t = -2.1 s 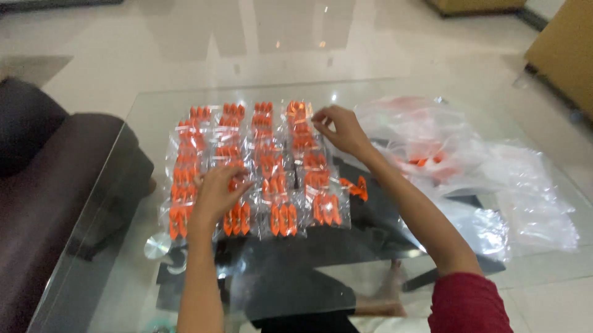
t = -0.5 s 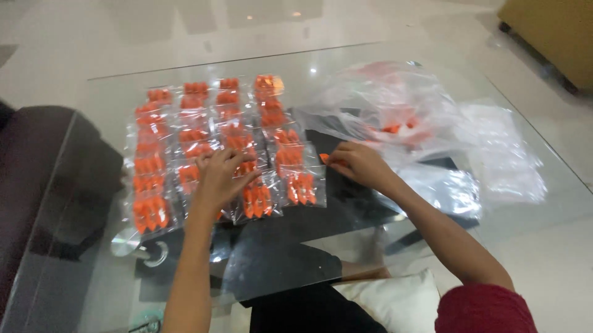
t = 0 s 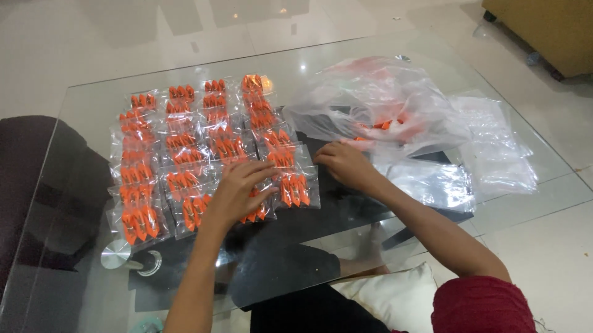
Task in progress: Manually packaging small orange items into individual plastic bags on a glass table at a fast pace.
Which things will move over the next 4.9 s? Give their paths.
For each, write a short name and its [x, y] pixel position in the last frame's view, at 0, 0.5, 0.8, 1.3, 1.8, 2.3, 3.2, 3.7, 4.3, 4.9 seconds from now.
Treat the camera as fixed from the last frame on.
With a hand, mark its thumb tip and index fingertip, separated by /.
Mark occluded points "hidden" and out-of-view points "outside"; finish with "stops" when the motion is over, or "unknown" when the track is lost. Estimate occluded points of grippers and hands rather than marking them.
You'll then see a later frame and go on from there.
small clear plastic bag: hidden hidden hidden hidden [415, 173] [413, 177] [413, 178] [268, 162] [202, 142] [207, 143]
left hand: [278, 189]/[280, 171] [275, 189]/[277, 177] [272, 189]/[273, 176] [273, 189]/[277, 177] [273, 188]/[277, 175] [272, 188]/[275, 175] [270, 187]/[274, 174] [263, 174]/[240, 136] [206, 154]/[190, 145] [215, 159]/[194, 153]
right hand: [328, 165]/[316, 163] [360, 114]/[356, 103] [366, 79]/[350, 67] [390, 187]/[384, 181] [397, 183]/[401, 177] [396, 187]/[395, 180] [394, 171]/[392, 162] [279, 156]/[274, 147] [297, 137]/[292, 124] [336, 157]/[334, 145]

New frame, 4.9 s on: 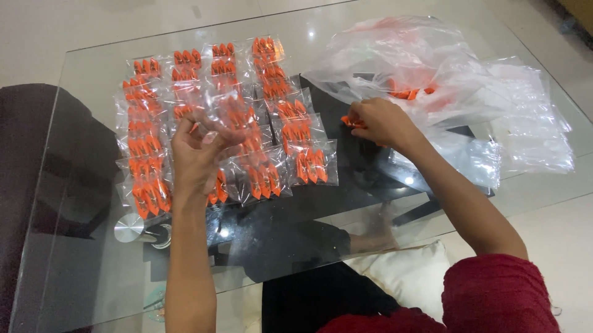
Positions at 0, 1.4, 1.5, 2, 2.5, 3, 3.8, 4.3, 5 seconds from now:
small clear plastic bag: [222, 113] [231, 121] [234, 119] [239, 123] [238, 131] [232, 127] [229, 124] [224, 120] [209, 98]
orange clothespin: [352, 121] [250, 112] [256, 112] [263, 108] [260, 112] [248, 109] [256, 106] [245, 79] [252, 68]
left hand: [231, 130]/[209, 123] [252, 142]/[228, 133] [253, 139]/[228, 125] [242, 134]/[224, 114] [247, 138]/[235, 123] [235, 130]/[219, 123] [233, 130]/[213, 120] [233, 128]/[208, 119] [222, 116]/[183, 112]
right hand: [356, 132]/[354, 118] [242, 106]/[245, 105] [246, 110]/[247, 104] [250, 110]/[249, 101] [246, 105]/[243, 107] [248, 118]/[244, 107] [258, 111]/[252, 115] [242, 87]/[237, 83] [254, 76]/[235, 68]

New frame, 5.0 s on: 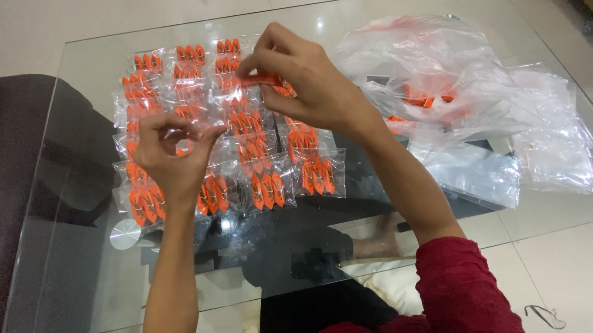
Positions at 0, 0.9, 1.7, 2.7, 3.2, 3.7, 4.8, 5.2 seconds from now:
small clear plastic bag: [211, 106] [218, 129] [207, 88] [205, 92] [214, 99] [241, 108] [242, 108] [249, 111]
orange clothespin: [259, 80] [231, 117] [226, 81] [200, 110] [212, 116] [246, 126] [245, 126] [253, 131]
orange clothespin: hidden [391, 138] [391, 138] [391, 138] [383, 146] [354, 123] [347, 116] [341, 127]
left hand: [225, 124]/[183, 120] [229, 137]/[189, 124] [173, 125]/[188, 102] [191, 114]/[175, 105] [203, 117]/[184, 109] [233, 125]/[215, 108] [229, 125]/[215, 110] [239, 128]/[224, 114]
right hand: [260, 85]/[241, 76] [231, 111]/[231, 100] [251, 44]/[267, 41] [342, 83]/[355, 91] [382, 155]/[383, 143] [340, 124]/[340, 113] [342, 112]/[344, 95] [337, 123]/[341, 110]

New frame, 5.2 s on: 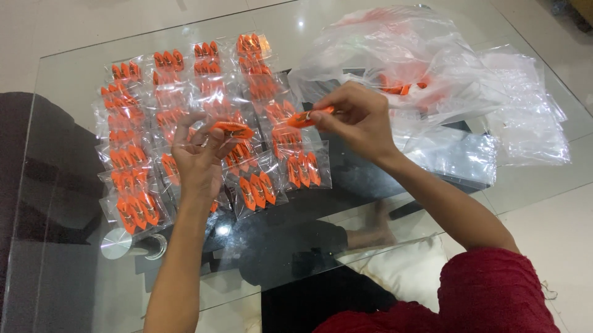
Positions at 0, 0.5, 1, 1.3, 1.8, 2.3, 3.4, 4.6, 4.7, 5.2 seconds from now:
small clear plastic bag: [227, 111] [257, 123] [263, 136] [251, 128] [253, 127] [251, 126] [256, 129] [271, 137] [265, 132] [216, 73]
orange clothespin: [233, 130] [255, 139] [262, 152] [243, 145] [243, 145] [242, 145] [242, 145] [258, 156] [249, 152] [194, 92]
orange clothespin: [309, 117] [288, 117] [263, 140] [241, 132] [243, 131] [241, 130] [242, 132] [257, 142] [246, 138] [203, 99]
orange clothespin: [363, 114] [363, 114] [363, 114] [363, 117] [362, 119] [318, 126] [305, 131] [258, 131] [248, 127] [220, 108]
left hand: [218, 128]/[203, 116] [246, 134]/[238, 122] [262, 143]/[256, 137] [246, 134]/[239, 125] [246, 134]/[239, 126] [243, 137]/[240, 130] [241, 137]/[240, 129] [256, 142]/[250, 132] [246, 138]/[240, 129] [190, 131]/[201, 104]
right hand: [312, 115]/[314, 102] [306, 122]/[306, 112] [294, 144]/[272, 135] [332, 123]/[335, 124] [368, 127]/[361, 113] [313, 136]/[313, 117] [308, 138]/[303, 124] [310, 131]/[301, 120] [325, 115]/[315, 101] [228, 48]/[223, 21]

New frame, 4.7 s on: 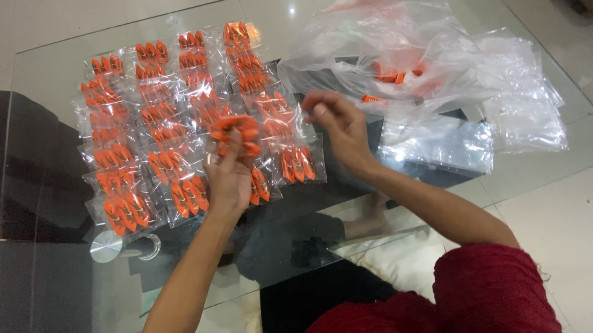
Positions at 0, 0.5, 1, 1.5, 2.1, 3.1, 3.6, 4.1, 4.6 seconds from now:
small clear plastic bag: [255, 128] [198, 66] [207, 77] [205, 97] [201, 94] [214, 108] [225, 122] [222, 118] [209, 116]
orange clothespin: [239, 149] [176, 88] [224, 129] [215, 139] [214, 129] [214, 140] [233, 152] [231, 150] [215, 141]
orange clothespin: [234, 135] [189, 90] [228, 118] [222, 131] [227, 124] [225, 131] [243, 147] [240, 142] [225, 133]
orange clothespin: [236, 123] [202, 106] [227, 99] [220, 129] [236, 118] [240, 132] [253, 142] [250, 136] [227, 130]
left hand: [235, 134]/[230, 125] [175, 129]/[187, 100] [214, 135]/[204, 100] [223, 139]/[213, 116] [234, 132]/[213, 121] [233, 132]/[212, 110] [233, 131]/[222, 117] [221, 126]/[218, 117] [223, 134]/[188, 92]
right hand: [317, 108]/[307, 93] [209, 39]/[202, 8] [162, 20]/outside [179, 44]/[148, 33] [225, 96]/[223, 92] [225, 126]/[223, 108] [231, 127]/[230, 117] [237, 116]/[231, 88] [231, 115]/[220, 88]

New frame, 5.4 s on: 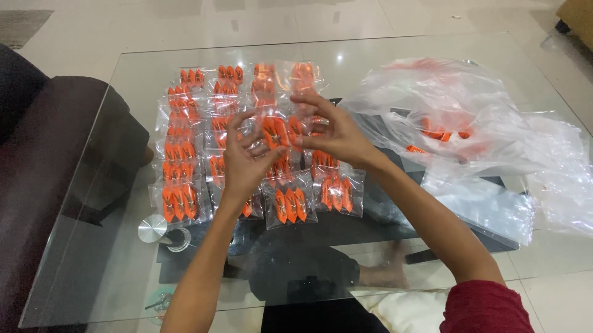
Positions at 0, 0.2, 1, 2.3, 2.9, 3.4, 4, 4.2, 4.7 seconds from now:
small clear plastic bag: [280, 116] [275, 114] [280, 110] [274, 118] [271, 126] [275, 129] [276, 130] [279, 131] [281, 132]
orange clothespin: [270, 133] [266, 132] [267, 121] [261, 133] [258, 146] [265, 150] [270, 153] stops
orange clothespin: [282, 131] [278, 130] [278, 124] [274, 133] [271, 144] [276, 148] [281, 151] [280, 151] [284, 147]
orange clothespin: [296, 132] [292, 131] [291, 130] [288, 135] [285, 145] [288, 151] [291, 149] [290, 149] [294, 144]
left hand: [282, 148]/[248, 108] [279, 145]/[250, 112] [266, 137]/[259, 108] [277, 144]/[247, 117] [284, 153]/[268, 128] [282, 154]/[272, 138] [274, 139]/[264, 122] [270, 139]/[249, 123] [277, 141]/[271, 122]
right hand: [292, 140]/[293, 92] [295, 144]/[297, 88] [293, 140]/[293, 81] [291, 137]/[291, 126] [288, 149]/[288, 138] [287, 152]/[288, 137] [290, 132]/[290, 132] [295, 127]/[310, 98] [296, 125]/[295, 114]

